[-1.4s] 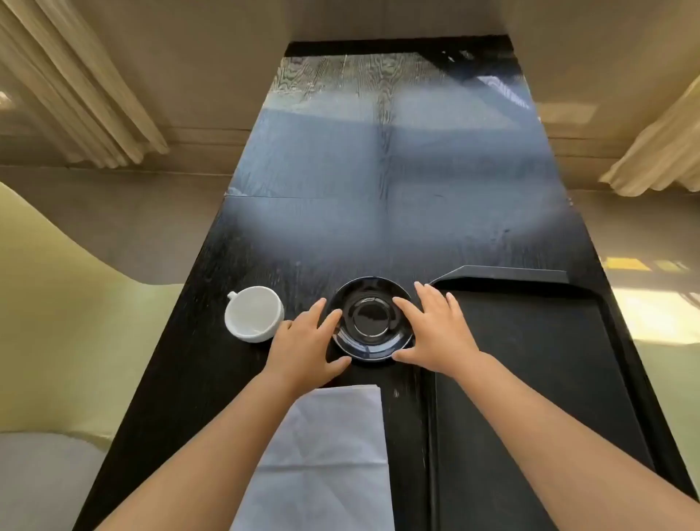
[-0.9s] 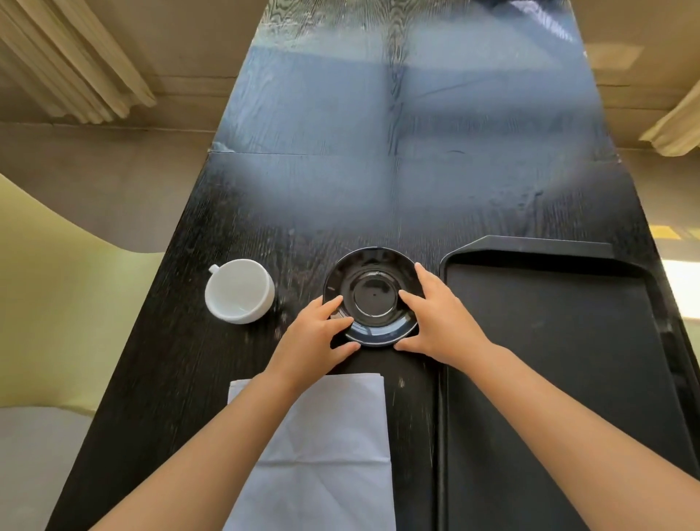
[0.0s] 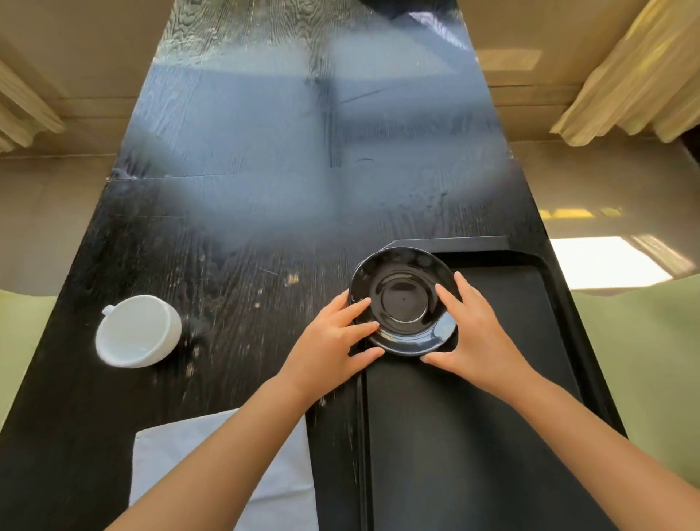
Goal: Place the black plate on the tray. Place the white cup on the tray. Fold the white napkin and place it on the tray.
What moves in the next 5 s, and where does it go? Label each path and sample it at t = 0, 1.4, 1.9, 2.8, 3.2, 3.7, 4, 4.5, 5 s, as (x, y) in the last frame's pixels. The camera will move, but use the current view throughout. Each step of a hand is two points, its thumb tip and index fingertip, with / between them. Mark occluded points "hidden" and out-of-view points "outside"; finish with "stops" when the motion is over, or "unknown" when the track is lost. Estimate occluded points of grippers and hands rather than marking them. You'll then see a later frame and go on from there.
glossy black plate: (404, 300) (416, 307) stops
white cup: (138, 331) (138, 331) (134, 332) (391, 501) outside outside stops
white napkin: (224, 493) (224, 493) (224, 493) (224, 493) (224, 493) (224, 493) (224, 493) (224, 493) (222, 512)
left hand: (377, 353)/(376, 323) (182, 386)/(175, 356) (105, 346)/(95, 346) (357, 517)/(351, 468) outside/(390, 506) outside/(309, 508) outside outside outside
right hand: (418, 354)/(434, 278) (210, 369)/(214, 335) (160, 321)/(172, 305) (430, 521)/(422, 466) outside/(456, 499) outside/(440, 503) outside outside outside

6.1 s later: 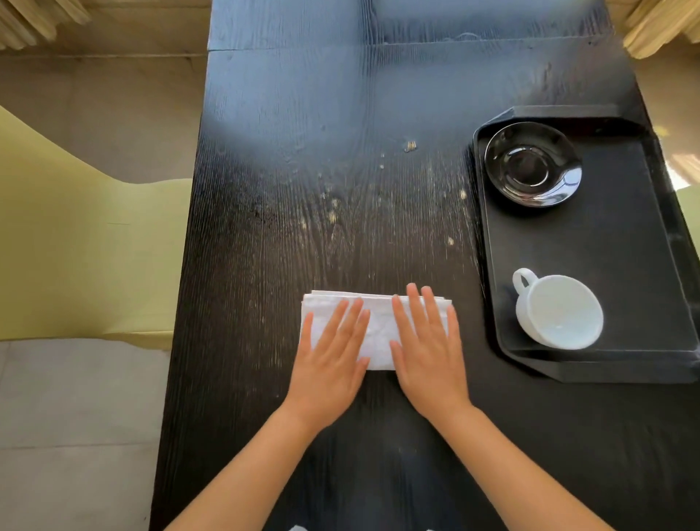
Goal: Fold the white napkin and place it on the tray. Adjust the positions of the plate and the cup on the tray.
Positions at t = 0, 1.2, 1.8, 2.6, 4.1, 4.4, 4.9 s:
white napkin: (377, 331) (377, 334) (368, 357) (598, 290) (657, 240) (650, 238) (663, 230)
left hand: (360, 350)/(361, 307) (315, 328)/(305, 314) (297, 339)/(303, 332) (482, 237)/(484, 234) (620, 246)/(659, 193) (617, 256)/(665, 205) (544, 194)/(548, 165)
right hand: (398, 338)/(400, 296) (437, 335)/(452, 315) (440, 355)/(433, 346) (699, 318)/outside (630, 302)/(652, 267) (620, 304)/(643, 271) (601, 232)/(613, 192)

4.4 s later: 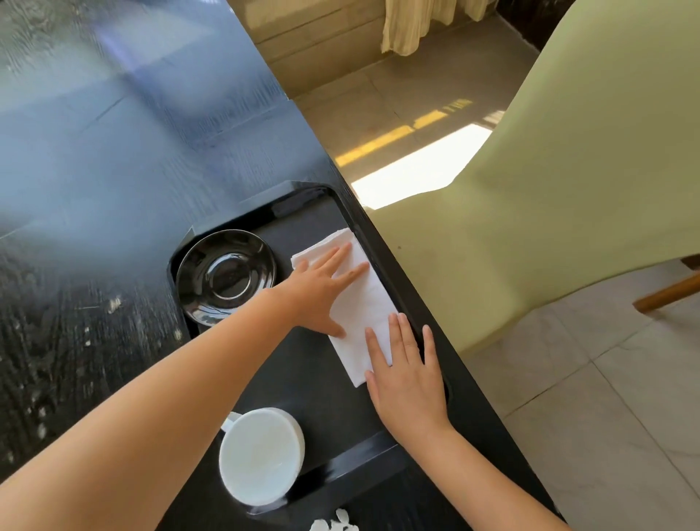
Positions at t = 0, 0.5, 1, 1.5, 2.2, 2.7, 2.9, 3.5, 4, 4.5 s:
glossy black plate: (226, 277) (226, 277) (237, 284) (237, 295) stops
white cup: (261, 455) (261, 455) (261, 455) (261, 455) (260, 433) (264, 400) (264, 394) (271, 396) stops
left hand: (344, 329)/(365, 258) (224, 319)/(217, 287) (222, 356)/(218, 318) (209, 370)/(198, 333) (219, 443)/(229, 434) (236, 410)/(233, 388) (235, 403)/(232, 380) (293, 339)/(277, 291) (336, 331)/(345, 273) (333, 329)/(339, 273)
right hand: (365, 377)/(376, 330) (308, 320)/(296, 280) (296, 324)/(277, 302) (281, 346)/(268, 326) (291, 409)/(288, 411) (298, 381)/(297, 378) (296, 376)/(296, 372) (369, 367)/(365, 325) (369, 380)/(363, 330) (362, 373)/(358, 328)

